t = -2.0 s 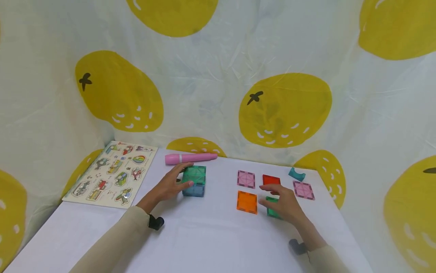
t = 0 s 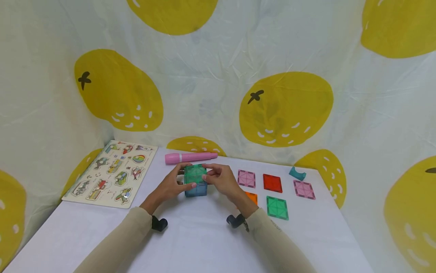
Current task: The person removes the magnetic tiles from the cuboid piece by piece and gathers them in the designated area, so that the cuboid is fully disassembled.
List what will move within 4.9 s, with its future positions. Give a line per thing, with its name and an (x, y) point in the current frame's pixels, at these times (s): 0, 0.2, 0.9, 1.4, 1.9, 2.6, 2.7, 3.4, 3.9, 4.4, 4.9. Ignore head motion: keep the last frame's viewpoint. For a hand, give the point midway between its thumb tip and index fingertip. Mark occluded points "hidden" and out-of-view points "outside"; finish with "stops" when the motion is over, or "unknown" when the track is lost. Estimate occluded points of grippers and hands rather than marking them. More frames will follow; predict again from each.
green square magnetic tile: (195, 174) (195, 173) (199, 167) (221, 163) (240, 168) (261, 176) (264, 177) (285, 187) (297, 194) (304, 204) (307, 211)
right hand: (206, 172) (206, 171) (211, 164) (234, 161) (253, 167) (274, 175) (277, 176) (300, 187) (313, 193) (319, 204) (322, 211)

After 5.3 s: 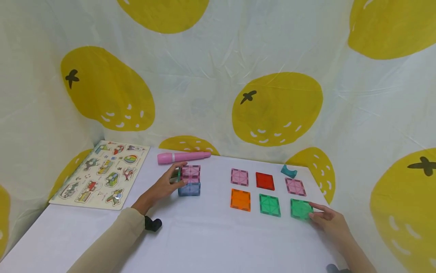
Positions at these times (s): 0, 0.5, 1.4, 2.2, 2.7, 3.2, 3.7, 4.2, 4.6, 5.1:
right hand: (315, 210) (320, 213) (282, 191) (253, 180) (237, 181) (224, 181) (213, 181) (202, 185) (204, 186) (210, 188)

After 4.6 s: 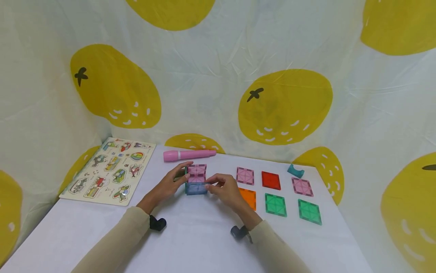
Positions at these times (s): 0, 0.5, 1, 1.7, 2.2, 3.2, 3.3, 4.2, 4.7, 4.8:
blue square magnetic tile: (196, 189) (200, 187) (208, 195) (220, 206) (231, 216) (243, 225) (243, 226) (246, 233) stops
right hand: (209, 185) (215, 186) (218, 187) (232, 197) (243, 207) (256, 215) (257, 216) (260, 223) (249, 210) (243, 206)

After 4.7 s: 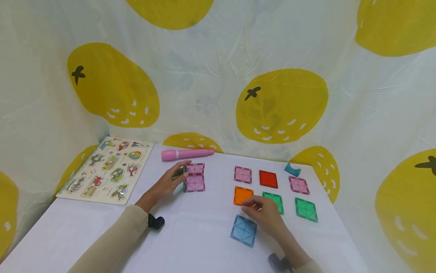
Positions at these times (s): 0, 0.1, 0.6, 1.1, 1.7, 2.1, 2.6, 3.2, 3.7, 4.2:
pink square magnetic tile: (195, 168) (195, 168) (195, 168) (196, 170) (198, 174) (199, 175) (199, 175) (199, 175) (199, 175) (204, 172)
right hand: (247, 208) (241, 204) (222, 190) (212, 183) (214, 181) (210, 182) (211, 181) (211, 174) (210, 171) (215, 169)

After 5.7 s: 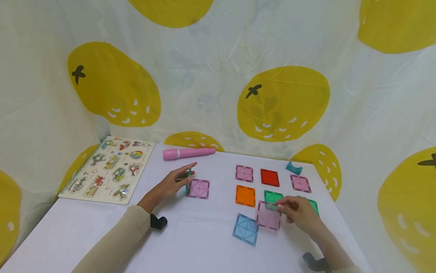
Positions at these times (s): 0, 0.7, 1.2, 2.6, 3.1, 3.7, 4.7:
pink square magnetic tile: (268, 215) (279, 229) stops
pink square magnetic tile: (199, 189) (199, 189) (199, 189) (199, 190) (205, 189) (235, 191) (298, 220)
green square magnetic tile: (188, 183) (184, 182) (179, 185) (179, 187) (183, 190) (201, 208) (237, 255)
left hand: (198, 172) (188, 173) (182, 183) (183, 188) (186, 194) (204, 210) (240, 257)
right hand: (281, 207) (291, 221) (276, 209) (205, 191) (212, 190) (242, 192) (303, 223)

